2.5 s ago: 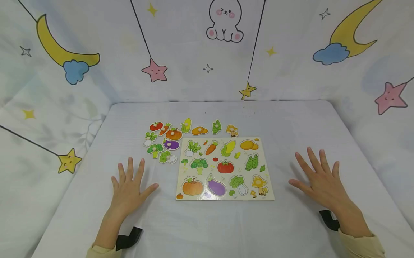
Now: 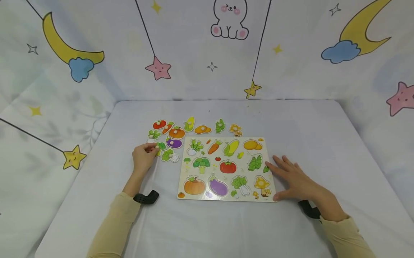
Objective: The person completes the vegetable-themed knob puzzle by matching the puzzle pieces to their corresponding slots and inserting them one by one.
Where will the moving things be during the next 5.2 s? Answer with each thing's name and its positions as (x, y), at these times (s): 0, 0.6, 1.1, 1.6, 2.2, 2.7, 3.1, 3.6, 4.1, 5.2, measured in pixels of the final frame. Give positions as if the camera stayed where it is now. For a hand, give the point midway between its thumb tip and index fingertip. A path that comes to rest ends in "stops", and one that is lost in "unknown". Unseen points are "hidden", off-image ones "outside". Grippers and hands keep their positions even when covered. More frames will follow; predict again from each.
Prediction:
green broccoli puzzle piece: (158, 148) (160, 145) (193, 158) (202, 163) stops
green and white cabbage puzzle piece: (170, 156) (170, 156) (170, 156) (170, 156) (170, 156) (170, 156) (170, 155) (171, 155) (171, 155) (217, 170)
left hand: (158, 147) (160, 145) (192, 159) (202, 163) (203, 164) (203, 164) (178, 150) (171, 155) (172, 155) (217, 171)

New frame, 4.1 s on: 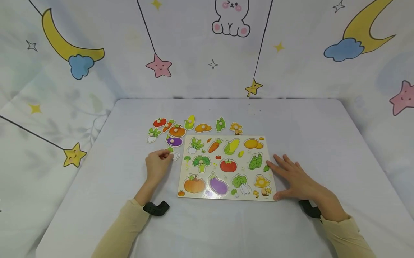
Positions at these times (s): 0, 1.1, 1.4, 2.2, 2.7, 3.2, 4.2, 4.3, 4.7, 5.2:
green and white cabbage puzzle piece: (171, 153) (216, 169) (234, 178) (242, 184) stops
white radish puzzle piece: (153, 135) (153, 135) (153, 135) (153, 135) (153, 135) (153, 135) (153, 134) (153, 134) (155, 132) (189, 138)
left hand: (172, 154) (217, 170) (235, 180) (245, 186) (242, 183) (174, 142) (151, 134) (151, 134) (154, 132) (187, 139)

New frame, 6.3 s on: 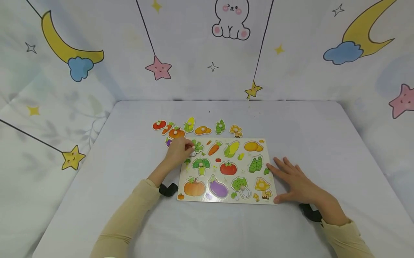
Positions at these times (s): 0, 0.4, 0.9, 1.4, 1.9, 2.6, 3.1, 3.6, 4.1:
purple eggplant puzzle piece: (169, 143) (169, 143) (169, 143) (169, 143) (175, 144) (174, 144) (180, 149) (214, 182) (219, 189)
left hand: (195, 148) (195, 148) (195, 149) (180, 140) (172, 142) (173, 143) (179, 148) (213, 182) (219, 190)

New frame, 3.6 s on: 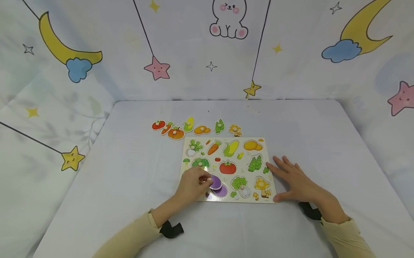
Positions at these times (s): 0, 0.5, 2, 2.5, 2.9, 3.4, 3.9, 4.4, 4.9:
purple eggplant puzzle piece: (213, 181) (218, 189) stops
red tomato puzzle piece: (158, 125) (158, 125) (158, 125) (159, 125) (159, 125) (165, 126) (210, 146) (228, 165) (228, 168)
left hand: (212, 181) (218, 189) (154, 125) (158, 123) (157, 123) (165, 123) (210, 145) (230, 163) (230, 167)

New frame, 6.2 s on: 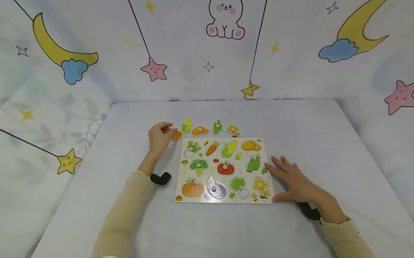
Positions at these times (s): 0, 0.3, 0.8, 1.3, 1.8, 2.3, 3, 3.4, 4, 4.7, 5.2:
orange carrot puzzle piece: (164, 130) (164, 130) (165, 129) (176, 124) (208, 139) (213, 147) stops
orange pumpkin puzzle piece: (175, 135) (175, 135) (175, 135) (175, 135) (175, 135) (175, 135) (175, 135) (175, 135) (174, 135) (174, 135) (180, 148)
left hand: (175, 128) (163, 128) (164, 129) (177, 125) (209, 140) (213, 148) (213, 149) (206, 140) (174, 132) (174, 133) (179, 147)

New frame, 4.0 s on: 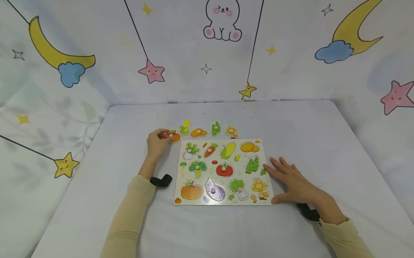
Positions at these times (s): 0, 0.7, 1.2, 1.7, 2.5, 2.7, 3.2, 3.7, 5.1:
orange pumpkin puzzle piece: (173, 137) (172, 137) (178, 150) (191, 190) stops
left hand: (172, 134) (172, 135) (177, 149) (190, 190) (190, 193) (191, 193) (191, 191) (178, 136) (193, 123)

